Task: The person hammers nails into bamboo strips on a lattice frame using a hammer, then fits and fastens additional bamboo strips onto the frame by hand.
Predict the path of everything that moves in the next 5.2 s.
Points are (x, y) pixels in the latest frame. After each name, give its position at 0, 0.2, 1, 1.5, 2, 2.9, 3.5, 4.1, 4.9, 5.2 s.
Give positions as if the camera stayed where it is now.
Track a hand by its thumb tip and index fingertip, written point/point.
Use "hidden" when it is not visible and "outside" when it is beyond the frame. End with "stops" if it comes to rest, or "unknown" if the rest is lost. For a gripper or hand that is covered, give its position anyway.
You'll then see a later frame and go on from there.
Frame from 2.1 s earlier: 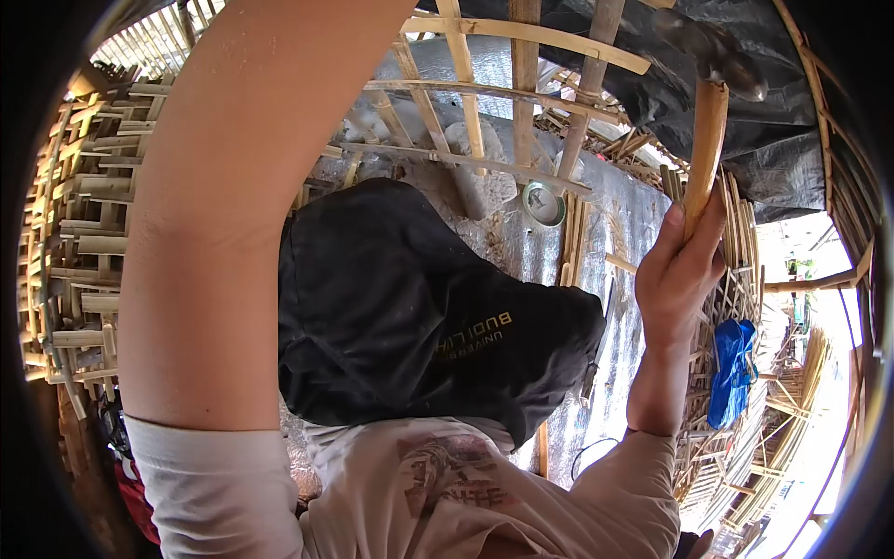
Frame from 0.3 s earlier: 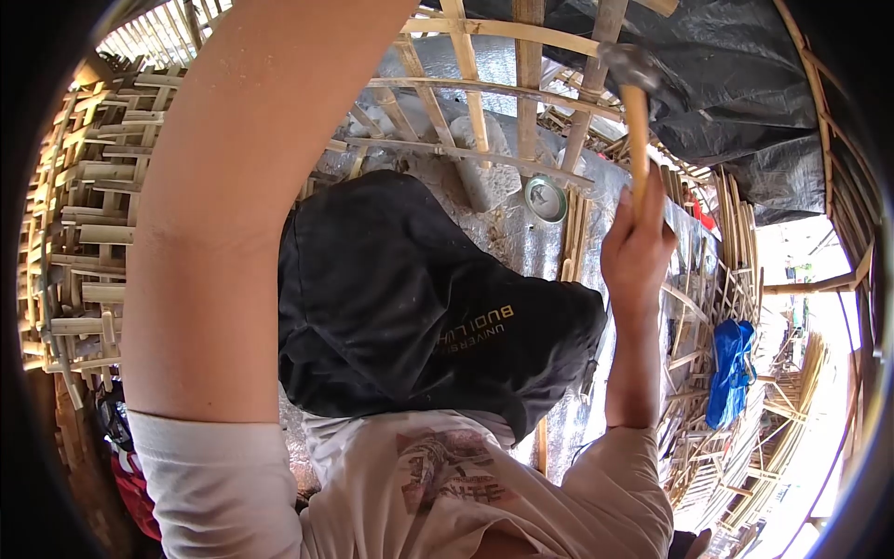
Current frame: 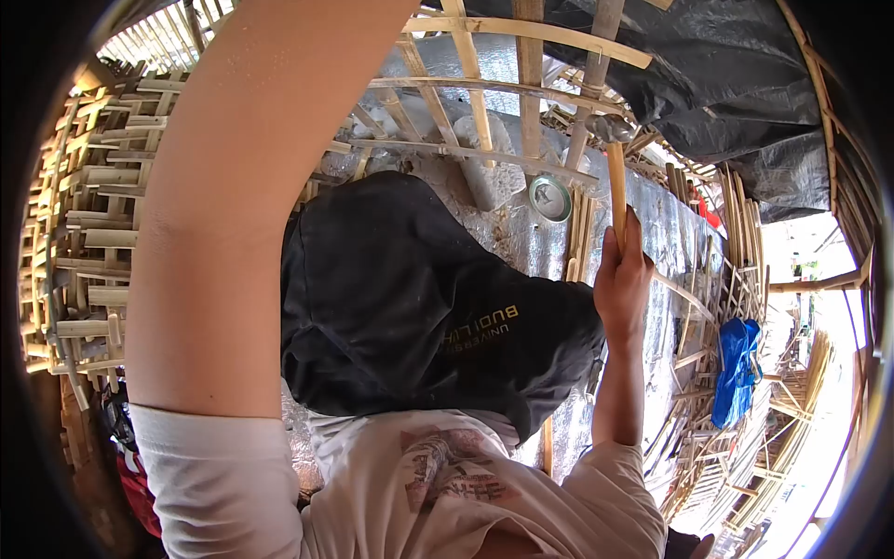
wooden-handled hammer: hidden hidden (600, 242) (604, 244) (600, 243) (643, 195) (618, 231) (630, 168) (629, 159) (633, 160)
small bamboo lattice frame: hidden hidden (497, 65) (552, 81) (549, 87) (594, 129) (524, 115) (478, 114) (473, 87) (465, 84)

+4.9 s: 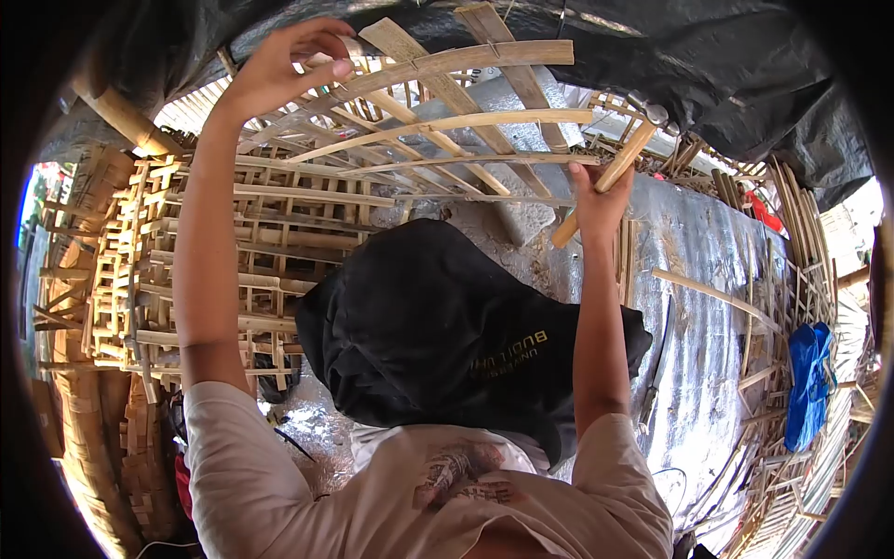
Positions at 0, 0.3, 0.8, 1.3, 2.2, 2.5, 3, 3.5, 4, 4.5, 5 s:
wooden-handled hammer: (617, 166) (622, 166) (619, 174) (616, 179) (730, 197) (757, 282) (707, 291) (668, 264) (661, 263) (647, 248) (570, 227)
small bamboo lattice frame: (436, 140) (432, 139) (431, 140) (436, 140) (446, 55) (405, 24) (514, 106) (511, 150) (492, 171) (507, 174) (504, 170)
left hand: (348, 69)/(351, 36) (365, 103)/(366, 63) (340, 110)/(368, 69) (346, 130)/(351, 105) (280, 1)/(273, 30) outside/(227, 6) (366, 63)/(384, 86) (433, 109)/(438, 127) (421, 146)/(428, 159) (439, 145)/(449, 159) (438, 150)/(452, 160)
right hand: (569, 161)/(601, 164) (574, 164)/(603, 165) (569, 166)/(604, 168) (571, 169)/(605, 170) (705, 156)/(723, 174) (768, 259)/(751, 266) (714, 273)/(706, 277) (663, 253)/(656, 264) (656, 253)/(650, 264) (633, 246)/(631, 256) (541, 230)/(564, 229)

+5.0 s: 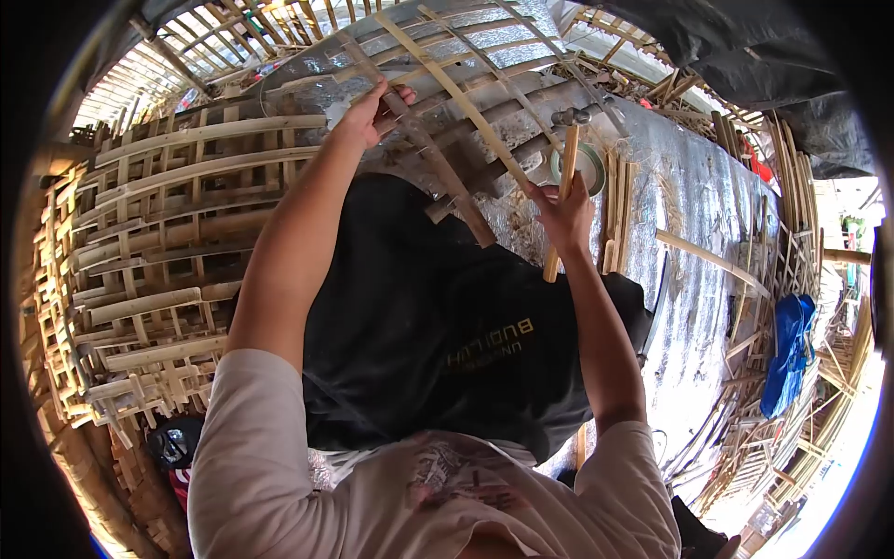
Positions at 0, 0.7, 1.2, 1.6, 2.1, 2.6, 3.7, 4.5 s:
wooden-handled hammer: (566, 182) (550, 186) (548, 186) stops
left hand: (381, 76)/(400, 87) (372, 91)/(379, 110) (470, 150)/(441, 104) (478, 154)/(456, 132) (478, 149)/(445, 140) (473, 143)/(450, 134) (509, 186)/(489, 122) (499, 187)/(482, 114)
right hand: (528, 185)/(557, 183) (518, 193)/(541, 192) (517, 192)/(541, 194) stops

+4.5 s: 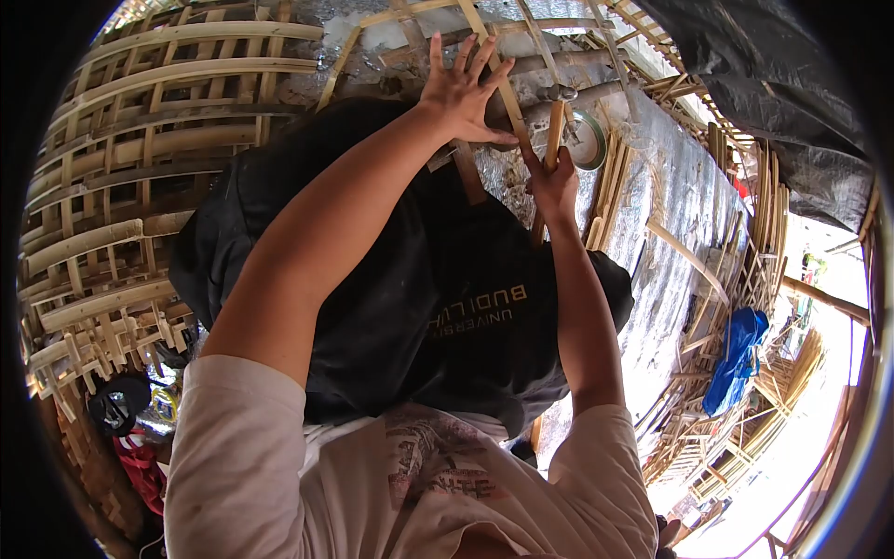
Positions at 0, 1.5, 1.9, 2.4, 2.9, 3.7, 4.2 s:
wooden-handled hammer: (552, 148) (556, 158) (559, 162) (570, 168) (577, 167) (585, 156) (588, 153)
right hand: (524, 150)/(545, 163) (564, 171)/(566, 157) (566, 170)/(570, 158) (576, 175)/(580, 165) (584, 170)/(591, 168) (584, 174)/(589, 165) (580, 166)/(584, 162)

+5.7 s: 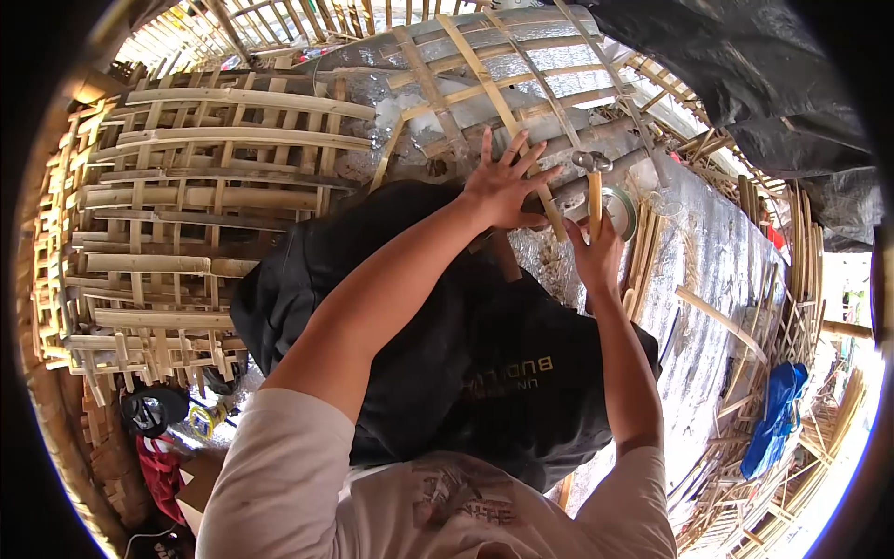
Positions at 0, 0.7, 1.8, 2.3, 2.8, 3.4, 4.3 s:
wooden-handled hammer: (595, 214) (581, 221) (603, 217) (764, 363) (746, 382) (693, 320) (583, 156)
small bamboo lattice frame: (514, 109) (519, 115) (530, 124) (566, 190) (566, 286) (557, 281) hidden
left hand: (543, 224)/(560, 169) (547, 212)/(557, 161) (523, 110)/(493, 122) (540, 144)/(495, 154) (548, 250)/(510, 255) (588, 253)/(581, 192) unknown
right hand: (570, 217)/(588, 218) (555, 223)/(570, 221) (593, 223)/(603, 232) (754, 352)/(749, 340) (730, 382)/(723, 368) (676, 326)/(679, 328) (578, 160)/(590, 165)

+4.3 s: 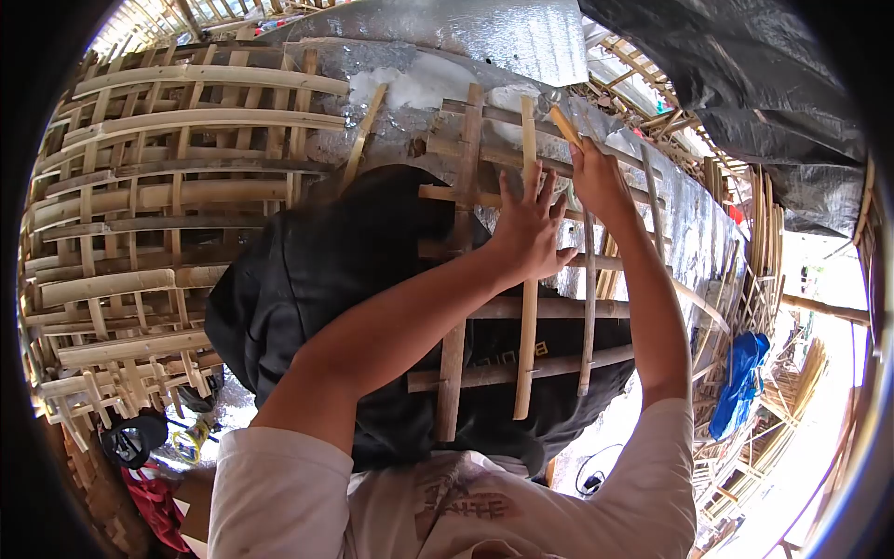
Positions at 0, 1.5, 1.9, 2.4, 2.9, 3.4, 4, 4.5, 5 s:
wooden-handled hammer: (577, 143) (579, 146) (591, 145) (573, 156) (590, 138) (594, 139) (576, 153) (581, 158) (678, 275)
right hand: (573, 147)/(582, 152) (576, 149)/(579, 158) (584, 145)/(589, 152) (564, 156)/(571, 160) (581, 142)/(586, 151) (587, 145)/(590, 156) (568, 150)/(576, 161) (576, 163)/(580, 170) (701, 265)/(686, 257)

